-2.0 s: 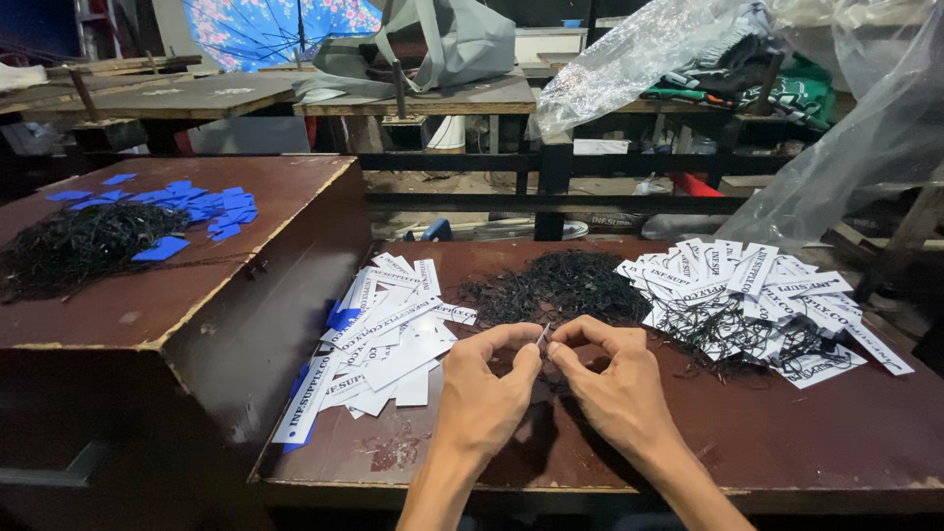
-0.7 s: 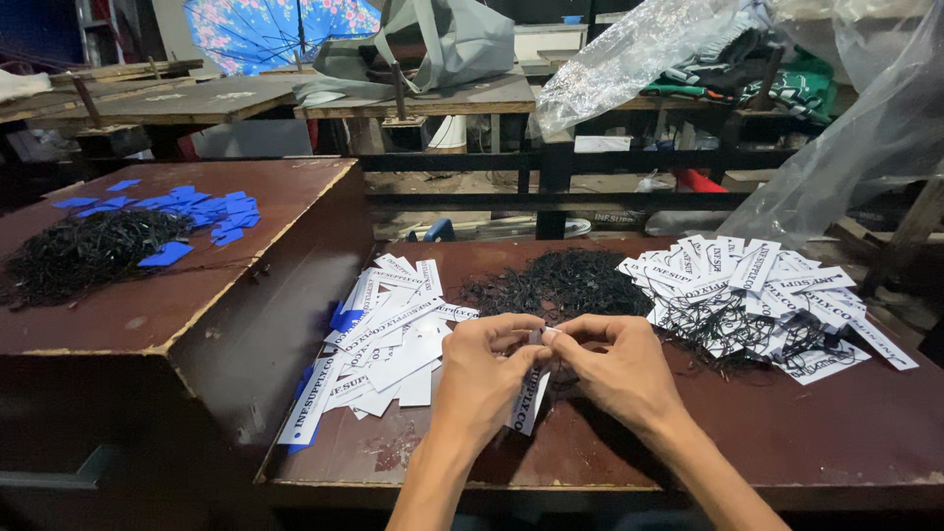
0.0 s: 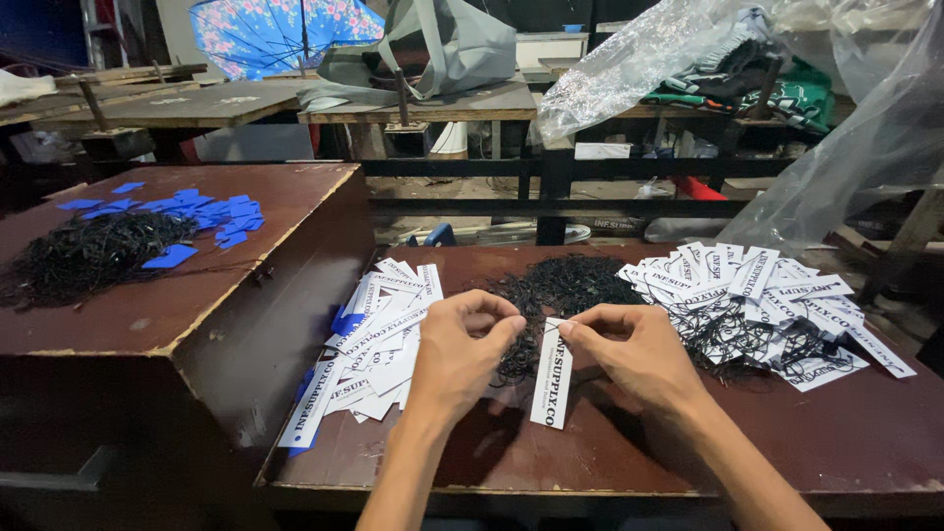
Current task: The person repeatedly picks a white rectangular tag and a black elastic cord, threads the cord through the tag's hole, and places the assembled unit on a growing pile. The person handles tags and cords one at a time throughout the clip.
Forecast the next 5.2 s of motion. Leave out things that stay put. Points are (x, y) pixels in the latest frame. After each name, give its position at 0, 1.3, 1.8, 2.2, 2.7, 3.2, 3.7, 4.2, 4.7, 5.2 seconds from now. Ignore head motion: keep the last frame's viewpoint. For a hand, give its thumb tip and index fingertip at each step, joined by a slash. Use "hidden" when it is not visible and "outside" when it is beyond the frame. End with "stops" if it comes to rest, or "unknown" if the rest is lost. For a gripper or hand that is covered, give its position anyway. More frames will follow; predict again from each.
white printed tag: (553, 373) (583, 313) (658, 269) (739, 250) (749, 262) stops
black elastic cord: (543, 323) (614, 313) (686, 300) (739, 295) hidden hidden hidden hidden hidden hidden
black elastic cord: hidden hidden hidden hidden hidden hidden hidden (550, 310) (510, 315) (512, 342)
left hand: (520, 321)/(519, 314) (456, 328)/(453, 323) (486, 349)/(490, 365) (478, 339)/(477, 355) (477, 337)/(473, 356) (474, 336)/(472, 365) (480, 334)/(473, 366) (489, 330)/(485, 362) (498, 305)/(517, 334) (515, 302)/(515, 302)
right hand: (560, 338)/(551, 338) (614, 306)/(614, 301) (695, 268)/(686, 278) (755, 272)/(745, 274) (757, 264)/(757, 283) (696, 273)/(702, 290) (572, 305)/(574, 294) (559, 304)/(557, 305) (515, 319)/(510, 320) (506, 358)/(504, 361)

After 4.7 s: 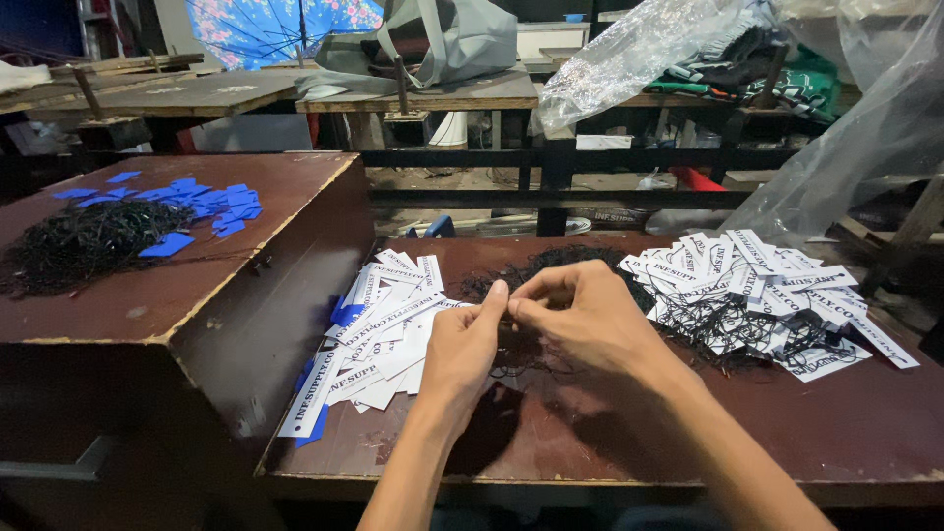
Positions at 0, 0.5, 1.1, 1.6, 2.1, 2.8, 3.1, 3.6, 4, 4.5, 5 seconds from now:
black elastic cord: (510, 307) (512, 334) (540, 315) (532, 313) (525, 310) (510, 316) (509, 320) (522, 283) (552, 301) (535, 316) (564, 311)
left hand: (498, 297)/(517, 326) (515, 293)/(516, 293) (528, 344)/(532, 331) (488, 337)/(491, 328) (459, 342)/(460, 349) (424, 329)/(434, 319) (422, 326)/(427, 301) (502, 277)/(496, 222) (529, 265)/(513, 223) (496, 288)/(459, 232) (438, 312)/(424, 303)
right hand: (515, 311)/(510, 312) (505, 350)/(504, 353) (557, 267)/(554, 273) (589, 267)/(594, 277) (591, 277)/(600, 280) (581, 319)/(590, 294) (590, 323)/(588, 304) (520, 281)/(508, 288) (524, 297)/(528, 302) (535, 318)/(535, 314) (569, 309)/(566, 302)

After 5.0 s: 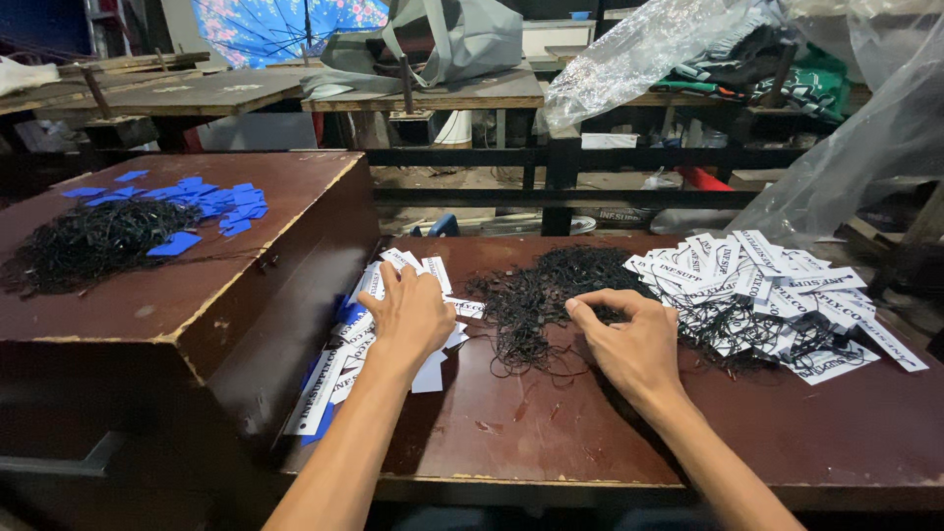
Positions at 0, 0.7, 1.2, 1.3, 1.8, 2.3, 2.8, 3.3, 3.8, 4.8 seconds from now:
white printed tag: hidden (470, 302) (545, 333) (553, 342) (554, 357) (558, 368) (556, 371) (544, 374) (537, 371) (530, 381)
black elastic cord: (569, 310) (559, 312) (559, 314) (564, 319) (561, 316) (563, 318) (560, 323) (559, 324) (554, 325) (542, 328)
left hand: (443, 310)/(430, 301) (481, 271)/(482, 260) (533, 293)/(532, 279) (540, 303)/(536, 290) (547, 321)/(542, 306) (548, 327)/(548, 317) (540, 325)/(540, 313) (546, 327)/(545, 317) stops
right hand: (575, 308)/(571, 300) (565, 308)/(564, 299) (554, 316)/(557, 306) (553, 322)/(554, 312) (554, 322)/(553, 312) (555, 324)/(553, 317) (552, 326)/(547, 321) (555, 331)/(547, 322) (551, 333)/(545, 325) (539, 332)/(539, 316)

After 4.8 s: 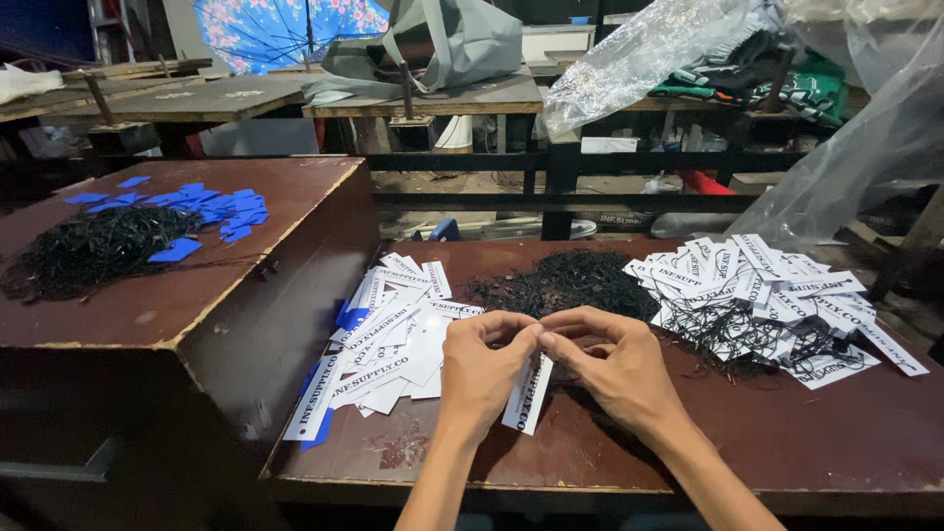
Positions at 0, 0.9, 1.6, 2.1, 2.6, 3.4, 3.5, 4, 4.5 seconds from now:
white printed tag: (528, 386) (532, 396) (528, 388) (475, 347) (474, 321) (519, 332) (516, 330) (502, 307) (499, 301)
black elastic cord: (540, 333) (539, 340) (552, 324) (534, 299) (521, 339) (530, 309) (526, 315) (517, 336) (525, 335)
left hand: (538, 328)/(538, 326) (535, 348)/(530, 341) (523, 353)/(513, 338) (455, 329)/(446, 309) (446, 308)/(440, 290) (507, 300)/(506, 279) (507, 299)/(509, 278) (484, 287)/(474, 264) (478, 288)/(459, 274)
right hand: (538, 338)/(537, 321) (543, 344)/(539, 337) (580, 311)/(579, 303) (603, 286)/(610, 279) (589, 382)/(587, 380) (527, 303)/(521, 320) (509, 323)/(504, 338) (523, 345)/(522, 351) (526, 337)/(528, 300)

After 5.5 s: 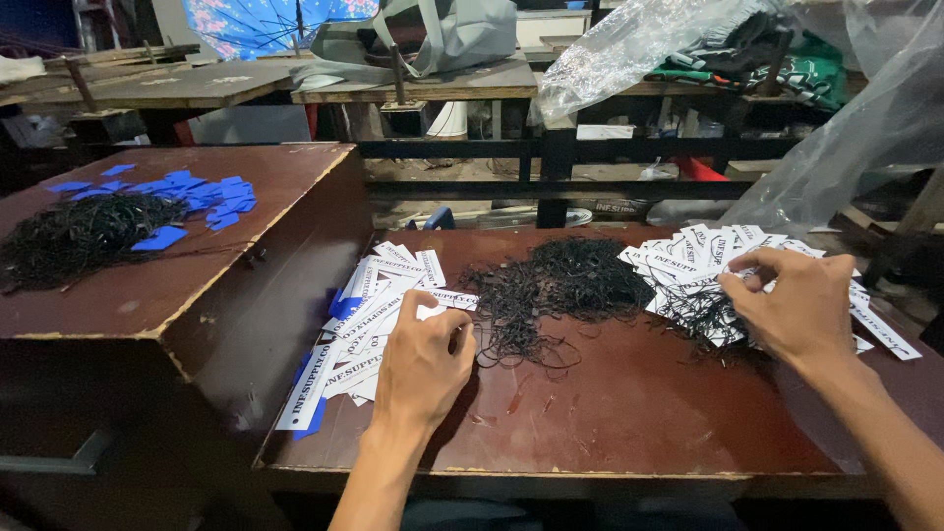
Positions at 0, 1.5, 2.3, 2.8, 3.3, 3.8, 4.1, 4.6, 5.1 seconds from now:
black elastic cord: hidden (523, 313) (524, 277) (528, 269) (547, 266) (534, 272) (515, 284) (603, 291) (589, 297)
left hand: (470, 328)/(467, 325) (399, 319)/(396, 283) (518, 292)/(528, 276) (504, 300)/(500, 300) (562, 276)/(557, 240) (502, 265)/(510, 248) (438, 268)/(446, 252) (425, 311)/(426, 262) (446, 301)/(438, 283)
right hand: (726, 278)/(728, 273) (528, 324)/(526, 316) (526, 266)/(521, 255) (546, 239)/(544, 228) (541, 257)/(533, 247) (567, 280)/(561, 275) (580, 309)/(579, 312) (612, 287)/(594, 283) (600, 291)/(587, 285)

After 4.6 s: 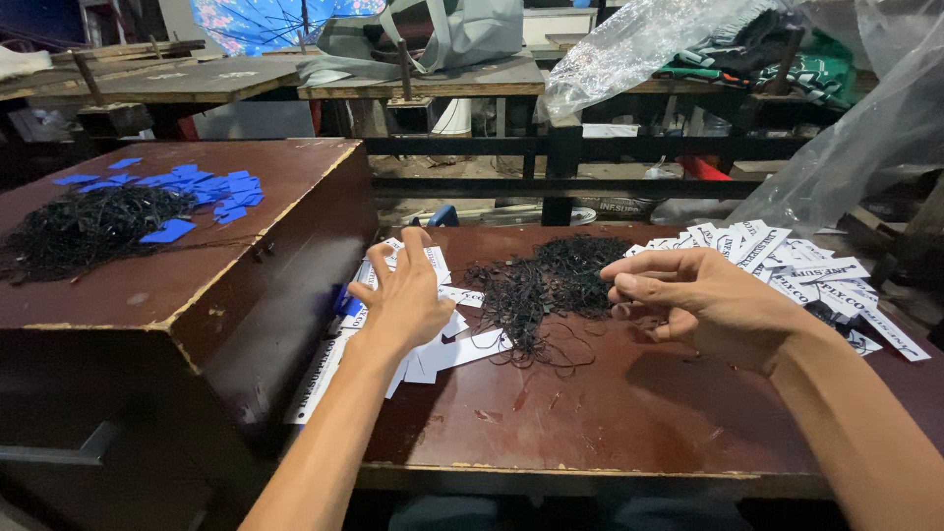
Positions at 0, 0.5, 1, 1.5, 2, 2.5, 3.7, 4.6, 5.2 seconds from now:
white printed tag: hidden hidden (505, 288) (549, 314) (559, 313) (559, 311) (544, 312) (455, 296) (429, 296)
black elastic cord: (611, 289) (597, 295) (572, 301) (573, 304) (575, 302) (575, 300) (557, 303) (533, 273) (512, 300)
left hand: (430, 308)/(432, 259) (452, 298)/(443, 280) (512, 303)/(505, 279) (558, 329)/(550, 288) (565, 332)/(563, 296) (568, 327)/(563, 292) (557, 331)/(546, 297) (471, 314)/(443, 280) (441, 295)/(431, 277)
right hand: (620, 285)/(601, 281) (609, 289)/(595, 283) (576, 296)/(574, 291) (581, 302)/(578, 290) (573, 293)/(573, 300) (574, 293)/(574, 301) (559, 302)/(563, 306) (584, 263)/(595, 258) (571, 296)/(574, 295)

